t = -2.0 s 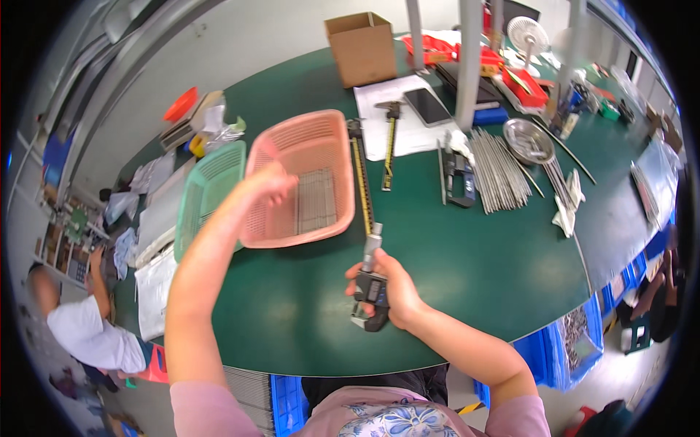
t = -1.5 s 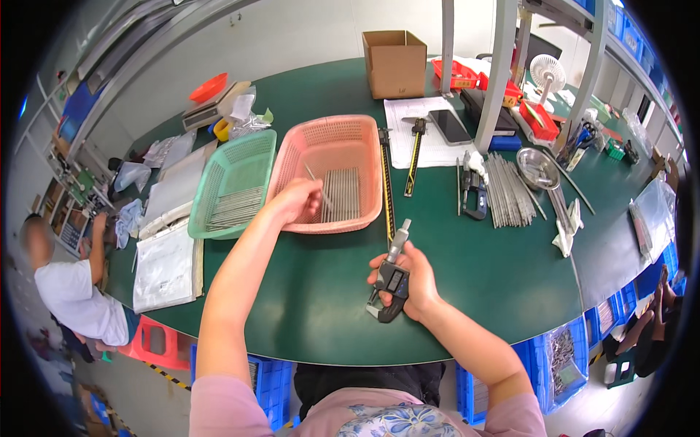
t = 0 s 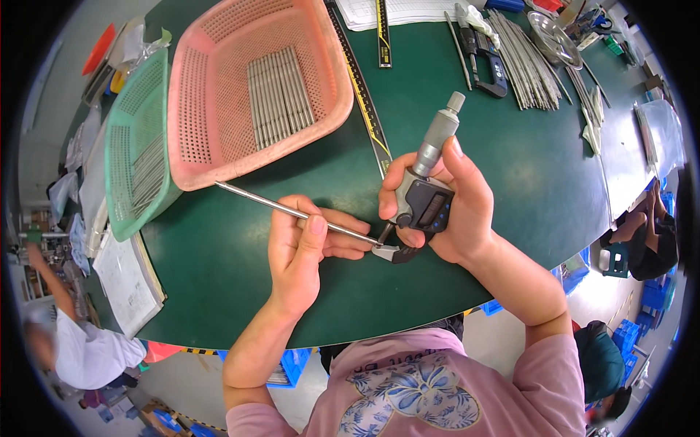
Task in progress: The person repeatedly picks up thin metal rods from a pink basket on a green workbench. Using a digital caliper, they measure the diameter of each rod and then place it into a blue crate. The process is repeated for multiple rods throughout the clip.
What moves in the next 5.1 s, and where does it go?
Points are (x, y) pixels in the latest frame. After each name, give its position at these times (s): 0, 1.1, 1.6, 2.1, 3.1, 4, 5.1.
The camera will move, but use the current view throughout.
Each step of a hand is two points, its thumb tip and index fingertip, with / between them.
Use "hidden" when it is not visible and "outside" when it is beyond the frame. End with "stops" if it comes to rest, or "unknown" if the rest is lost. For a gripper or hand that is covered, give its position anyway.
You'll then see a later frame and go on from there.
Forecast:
digital micrometer: (422, 197) (421, 198) (422, 200) (419, 203) (421, 206) (416, 208) (447, 183)
thin metal rod: (299, 213) (302, 224) (303, 224) (301, 234) (300, 238) (299, 245) (392, 213)
left hand: (315, 213)/(317, 210) (360, 248)/(346, 229) (361, 246)/(347, 231) (363, 256)/(347, 238) (364, 258)/(349, 243) (364, 263)/(349, 250) (367, 266)/(388, 230)
right hand: (459, 132)/(394, 183) (448, 130)/(391, 186) (445, 133)/(389, 191) (446, 132)/(384, 192) (448, 131)/(385, 197) (440, 132)/(381, 200) (445, 150)/(445, 139)

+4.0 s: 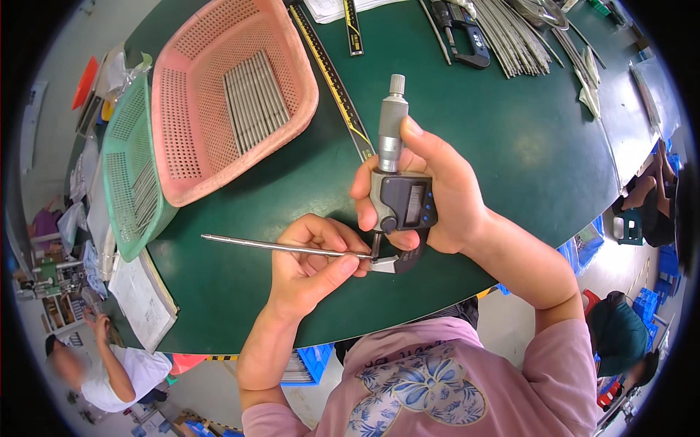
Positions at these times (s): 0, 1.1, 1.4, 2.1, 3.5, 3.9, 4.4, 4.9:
digital micrometer: (399, 197) (433, 166) (437, 160) (417, 186) (402, 198) (401, 194) (405, 198) (403, 200)
thin metal rod: (288, 247) (378, 204) (318, 220) (291, 252) (296, 238) stops
left hand: (355, 259)/(339, 247) (360, 261)/(378, 222) (340, 253)/(329, 192) (362, 253)/(352, 249) (353, 251)/(355, 240) (352, 249)/(352, 241) stops
right hand: (414, 113)/(362, 193) (424, 131)/(425, 120) (422, 122)/(420, 130) (436, 110)/(377, 177) (417, 114)/(370, 194) (418, 115)/(364, 185) (421, 114)/(369, 190) (423, 116)/(366, 197)

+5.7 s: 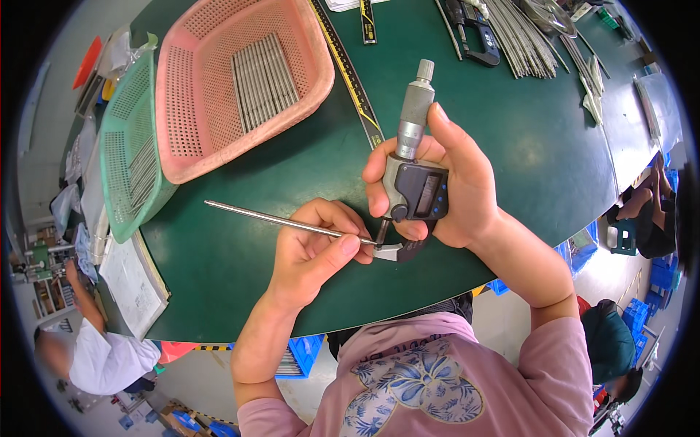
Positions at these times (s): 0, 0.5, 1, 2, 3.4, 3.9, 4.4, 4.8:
digital micrometer: (413, 186) (413, 184) (412, 182) (377, 246) (388, 192) (382, 183) (422, 165) (417, 171)
thin metal rod: (292, 223) (294, 222) (280, 232) (571, 112) hidden hidden hidden hidden
thin metal rod: hidden hidden hidden hidden hidden (245, 100) (273, 206) (280, 209)
left hand: (354, 237)/(351, 231) (354, 237)/(350, 230) (345, 246)/(337, 232) (597, 202)/(575, 192) (242, 56)/(226, 72) (252, 86)/(245, 101) (273, 185)/(285, 194) (280, 192)/(293, 202)
right hand: (443, 99)/(373, 174) (438, 101)/(377, 179) (432, 104)/(372, 172) (373, 135)/(340, 191) (400, 143)/(346, 178) (409, 130)/(354, 162) (465, 89)/(387, 147) (444, 98)/(382, 157)

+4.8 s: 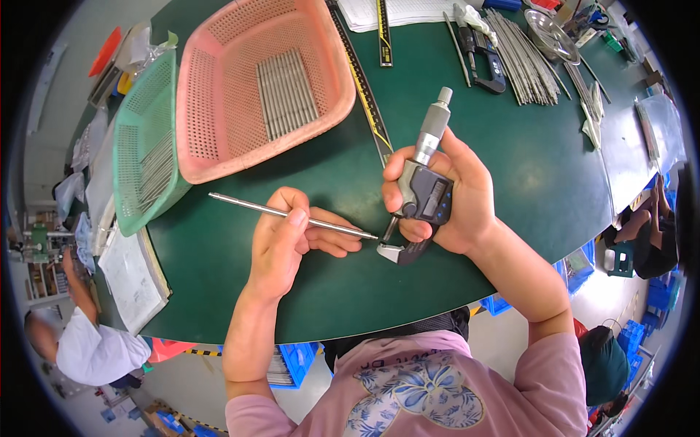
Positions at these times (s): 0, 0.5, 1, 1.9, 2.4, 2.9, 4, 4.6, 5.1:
digital micrometer: (423, 188) (422, 186) (419, 193) (417, 197) (418, 200) (415, 201) stops
thin metal rod: (293, 216) (289, 219) (298, 225) (300, 225) (300, 227) (302, 227) (302, 234) stops
left hand: (295, 200)/(306, 211) (289, 207)/(301, 213) (308, 214)/(313, 221) (310, 216)/(316, 223) (323, 231)/(317, 225) (363, 249)/(345, 233) (368, 260)/(359, 245) (368, 261)/(357, 245) (364, 256)/(354, 246)
right hand: (451, 122)/(393, 174) (456, 120)/(394, 169) (446, 125)/(387, 179) (446, 125)/(387, 187) (446, 126)/(389, 191) (440, 130)/(384, 194) (443, 128)/(378, 195) (444, 129)/(383, 195) (438, 130)/(378, 194)

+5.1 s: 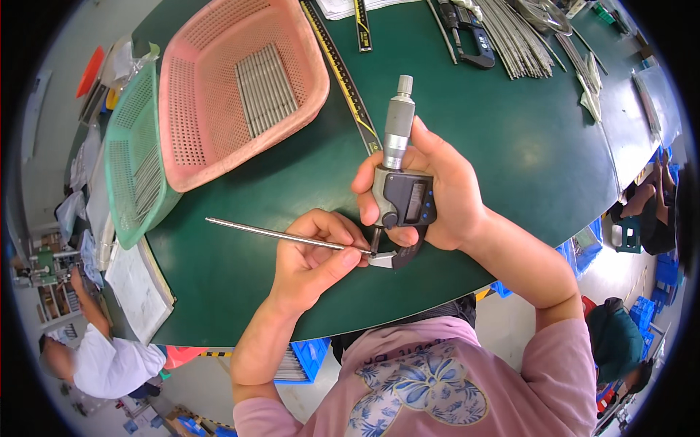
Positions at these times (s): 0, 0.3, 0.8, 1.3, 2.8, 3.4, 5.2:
digital micrometer: (400, 193) (403, 193) (405, 193) (417, 157) (409, 187) stops
thin metal rod: (289, 236) (288, 240) (294, 236) (342, 212) (291, 227) (292, 227) (294, 232)
left hand: (356, 251)/(345, 241) (359, 256)/(345, 241) (356, 247)/(349, 239) (322, 268)/(331, 246) (332, 231)/(338, 227) (356, 243)/(343, 229) (359, 248)/(349, 236)
right hand: (423, 113)/(365, 186) (421, 113)/(367, 188) (425, 110)/(369, 190) (406, 147)/(375, 149) (432, 111)/(375, 180) (427, 111)/(368, 183) (422, 111)/(373, 189)

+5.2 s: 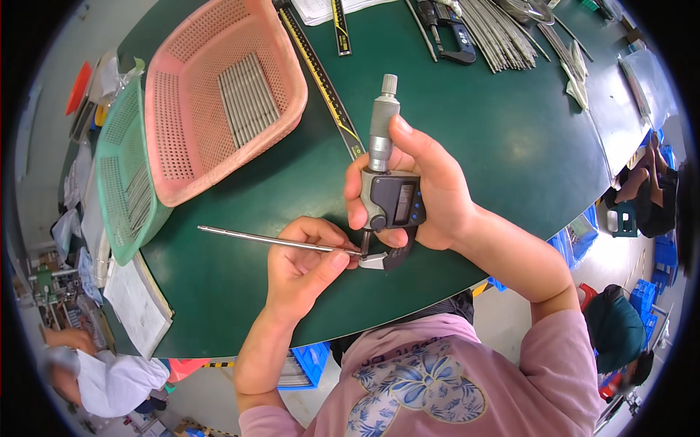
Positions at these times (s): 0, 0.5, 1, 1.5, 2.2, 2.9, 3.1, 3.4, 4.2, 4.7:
thin metal rod: (281, 241) (279, 249) (281, 250) (231, 227) (152, 183) hidden hidden hidden hidden hidden
thin metal rod: hidden hidden hidden hidden hidden (236, 113) (222, 111) (207, 195) (272, 233) (273, 232)
left hand: (346, 254)/(336, 242) (346, 260)/(333, 248) (348, 263)/(335, 250) (272, 230)/(284, 221) (142, 205)/(143, 192) (244, 115)/(235, 127) (225, 103)/(220, 119) (206, 185)/(225, 181) (283, 233)/(290, 227) (298, 236)/(296, 226)
right hand: (400, 112)/(356, 194) (397, 118)/(350, 193) (397, 115)/(354, 197) (416, 112)/(365, 177) (409, 113)/(362, 175) (390, 133)/(348, 185) (391, 129)/(345, 184) (424, 108)/(355, 174) (419, 108)/(355, 182) (418, 105)/(357, 185)

